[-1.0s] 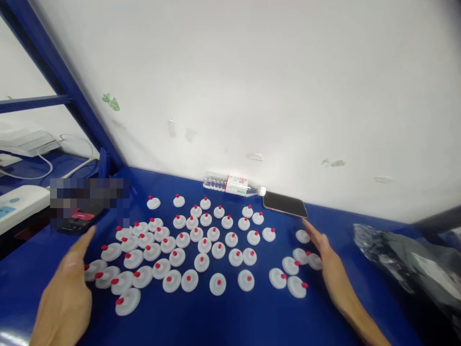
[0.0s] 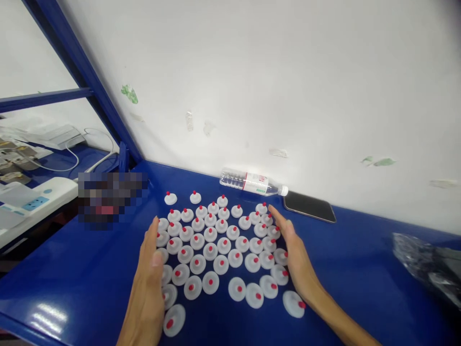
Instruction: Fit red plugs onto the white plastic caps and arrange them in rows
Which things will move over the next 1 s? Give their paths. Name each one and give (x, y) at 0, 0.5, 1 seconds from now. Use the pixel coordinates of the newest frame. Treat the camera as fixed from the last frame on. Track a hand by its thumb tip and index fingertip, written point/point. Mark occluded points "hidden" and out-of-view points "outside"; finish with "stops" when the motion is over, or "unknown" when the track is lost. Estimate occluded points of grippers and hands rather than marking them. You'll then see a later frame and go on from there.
left hand: (158, 252)/(154, 223) (161, 178)/(169, 176) (155, 199)/(171, 188)
right hand: (288, 223)/(272, 207) (278, 209)/(258, 201) (270, 210)/(249, 201)

